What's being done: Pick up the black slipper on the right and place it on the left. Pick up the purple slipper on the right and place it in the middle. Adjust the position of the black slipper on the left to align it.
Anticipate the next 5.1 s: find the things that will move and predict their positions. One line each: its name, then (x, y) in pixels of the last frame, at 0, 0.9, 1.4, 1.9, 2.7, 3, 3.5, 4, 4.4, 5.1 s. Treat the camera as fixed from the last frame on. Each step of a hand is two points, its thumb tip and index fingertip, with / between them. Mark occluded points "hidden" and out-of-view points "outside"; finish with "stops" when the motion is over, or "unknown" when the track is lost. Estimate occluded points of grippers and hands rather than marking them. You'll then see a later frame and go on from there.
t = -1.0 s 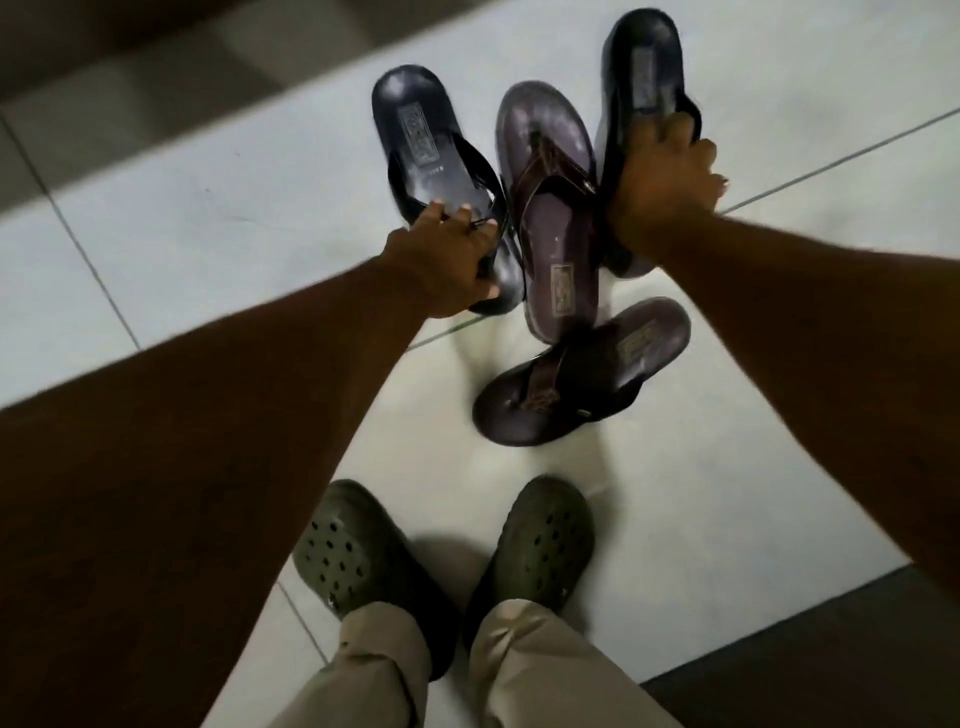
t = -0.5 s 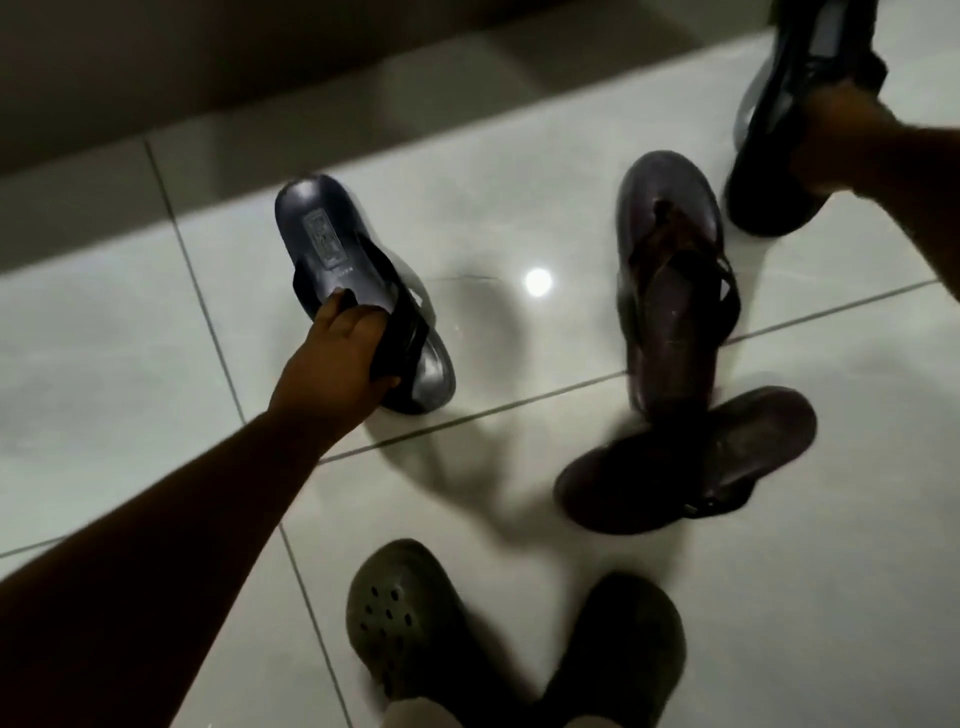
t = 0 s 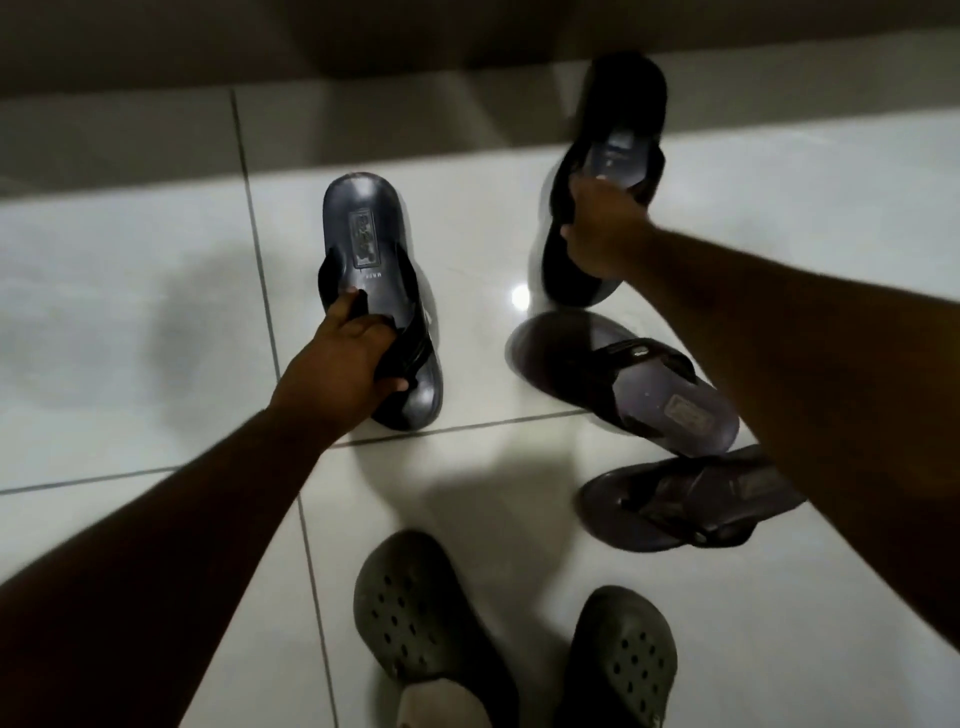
black flip-flop slipper: (379, 300) (404, 310) (410, 307) (410, 307) (410, 307) (410, 307) (410, 307) (407, 318) (305, 317) (50, 361)
black flip-flop slipper: (606, 177) (500, 298) (500, 288) (500, 288) (500, 288) (500, 288) (500, 288) (499, 301) (411, 299) (206, 330)
purple flip-flop slipper: (627, 383) (627, 383) (623, 441) (668, 430) (647, 275) (626, 274) (630, 270) (645, 259) stops
purple flip-flop slipper: (699, 498) (699, 498) (704, 499) (773, 475) (784, 257) (759, 258) (734, 270) (741, 259) stops
left hand: (403, 385)/(389, 336) (425, 399)/(415, 354) (612, 469)/(620, 439) (648, 466)/(668, 411) (685, 337)/(672, 272) (669, 336)/(652, 263) (677, 345)/(663, 264) (435, 394)/(435, 332) (344, 391)/(345, 342) (123, 439)/(127, 380)
right hand: (569, 230)/(581, 189) (482, 366)/(472, 316) (696, 498)/(739, 494) (759, 487)/(769, 466) (749, 319)/(770, 246) (725, 317)/(739, 251) (704, 317)/(720, 253) (505, 343)/(497, 275) (409, 355)/(412, 295) (200, 395)/(199, 330)

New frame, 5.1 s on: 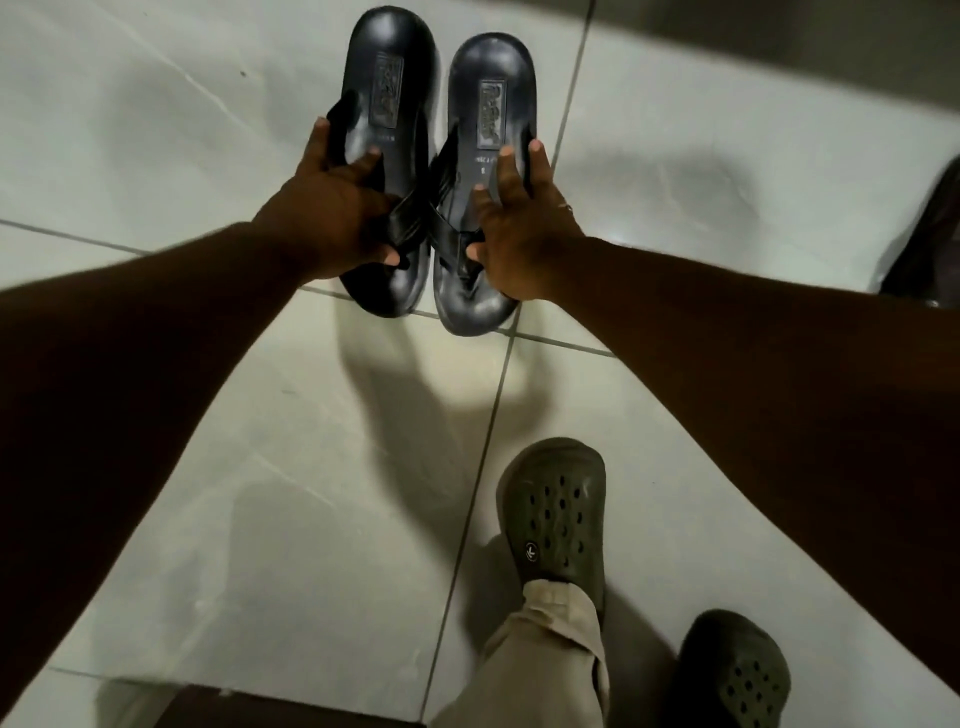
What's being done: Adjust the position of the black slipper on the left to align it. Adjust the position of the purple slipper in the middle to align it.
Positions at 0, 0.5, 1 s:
black flip-flop slipper: (382, 162) (469, 161) hidden
black flip-flop slipper: (483, 183) (481, 219) (481, 219)
purple flip-flop slipper: (926, 248) (911, 285) (863, 285)
left hand: (386, 265)/(397, 207) (796, 330)/(819, 199) outside
right hand: (470, 248)/(479, 180) (921, 259)/outside outside

